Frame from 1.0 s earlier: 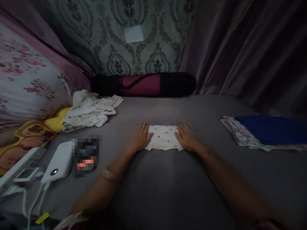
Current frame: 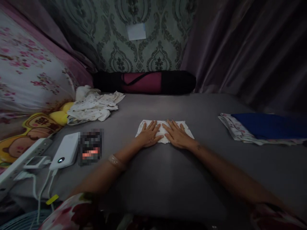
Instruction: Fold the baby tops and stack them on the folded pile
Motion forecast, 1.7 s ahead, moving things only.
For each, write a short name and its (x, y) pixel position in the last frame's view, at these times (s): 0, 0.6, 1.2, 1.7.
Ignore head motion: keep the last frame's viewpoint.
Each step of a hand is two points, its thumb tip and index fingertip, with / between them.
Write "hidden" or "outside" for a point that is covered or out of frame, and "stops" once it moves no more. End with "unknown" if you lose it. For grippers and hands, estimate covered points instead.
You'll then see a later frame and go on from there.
left hand: (163, 137)/(161, 125) (159, 129)/(160, 124) (155, 129)/(155, 122) (149, 127)/(145, 119)
right hand: (166, 135)/(162, 126) (164, 132)/(162, 125) (170, 130)/(169, 123) (175, 129)/(173, 119)

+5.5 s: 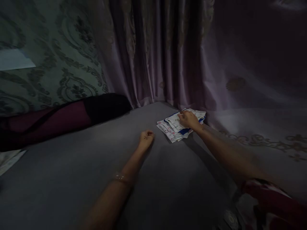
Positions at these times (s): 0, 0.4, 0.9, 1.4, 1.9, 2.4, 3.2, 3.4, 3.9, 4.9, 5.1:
folded white baby top with small dots: (185, 119) (166, 129) stops
white baby top with hippo print and ties: outside outside outside outside outside outside outside (15, 165) (76, 155) (114, 158) (108, 160)
left hand: (154, 134)/(154, 135) (121, 153)/(121, 154) (74, 175)/(79, 173) outside/(7, 200) outside outside outside outside (25, 145)/(22, 152) (98, 141)/(99, 143) (83, 151)/(91, 144)
right hand: (179, 115)/(180, 114) (170, 123)/(168, 120) unknown

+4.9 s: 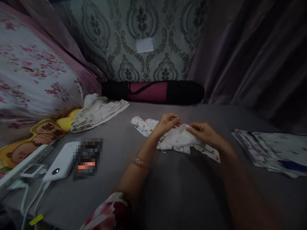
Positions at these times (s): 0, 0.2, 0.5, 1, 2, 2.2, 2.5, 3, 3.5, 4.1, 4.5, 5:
white baby top with hippo print and ties: (177, 139) (175, 137) (176, 138) (176, 137) (195, 135) (187, 114) (176, 128) (184, 118) (181, 123) (189, 182) (166, 172) (167, 156)
left hand: (181, 119)/(180, 120) (163, 120)/(169, 118) (162, 126)/(169, 124) (163, 122)/(164, 122) (150, 87)/(146, 91) (154, 87)/(152, 90) (152, 91)/(149, 94) (158, 90)/(157, 93) (152, 91)/(153, 95) unknown
right hand: (187, 128)/(184, 131) (186, 130)/(183, 134) (186, 132)/(182, 134) (192, 130)/(192, 131) (219, 96)/(221, 97) (227, 92)/(217, 95) (225, 92)/(224, 97) (213, 96)/(211, 98) (215, 85)/(210, 88) unknown

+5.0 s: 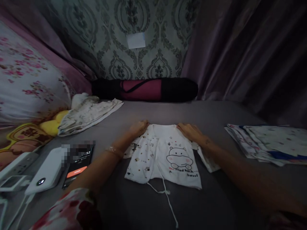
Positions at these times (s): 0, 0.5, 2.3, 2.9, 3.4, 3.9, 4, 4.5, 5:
white baby top with hippo print and ties: (164, 155) (162, 139) (162, 135) (162, 136) (162, 136) (161, 136) (161, 135) (165, 135) (165, 135)
left hand: (149, 124)/(147, 126) (149, 115)/(148, 117) (186, 127)/(184, 122) (186, 129)/(185, 123) (131, 124)/(128, 124) (131, 136)/(128, 135) (125, 128)/(126, 126) (113, 126)/(115, 123) (117, 125)/(118, 124)
right hand: (178, 127)/(178, 128) (173, 117)/(174, 118) (212, 127)/(212, 125) (190, 128)/(188, 121) (185, 127)/(185, 124) (146, 118)/(145, 119) (144, 120)/(145, 118) (143, 124)/(144, 117) (142, 124)/(142, 118)

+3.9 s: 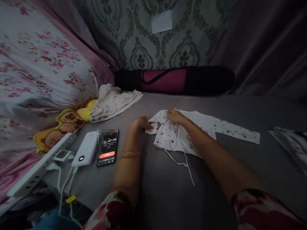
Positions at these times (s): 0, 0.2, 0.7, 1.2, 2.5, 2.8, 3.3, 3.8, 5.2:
white baby top with hippo print and ties: (183, 132) (184, 132) (188, 131) (186, 131) (185, 134) (185, 134) (187, 134) (186, 134) (190, 134)
left hand: (152, 129)/(149, 128) (147, 121)/(147, 118) (135, 117)/(136, 115) (138, 117)/(138, 116) (170, 132)/(172, 133) (156, 131)/(156, 133) (161, 144)/(156, 141) (178, 147)/(173, 143) unknown
right hand: (167, 112)/(165, 113) (165, 114)/(165, 112) (164, 118)/(165, 111) (163, 118)/(162, 112) (185, 123)/(182, 124) (215, 141)/(218, 149) (214, 157)/(223, 163) (180, 145)/(182, 143) (190, 129)/(187, 130)

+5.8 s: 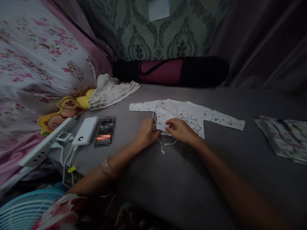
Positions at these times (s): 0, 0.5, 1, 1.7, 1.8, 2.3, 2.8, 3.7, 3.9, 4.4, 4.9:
left hand: (158, 131)/(156, 124) (153, 133)/(154, 131) (152, 133)/(152, 135) (156, 122)/(153, 125) (156, 120)/(153, 124) (154, 112)/(154, 116) (158, 125)/(150, 125) (143, 113)/(141, 115) (143, 119)/(142, 119) (167, 103)/(167, 98) (158, 132)/(157, 132)
right hand: (167, 127)/(165, 125) (169, 130)/(160, 123) (161, 126)/(159, 118) (158, 126)/(159, 117) (158, 126)/(159, 117) unknown

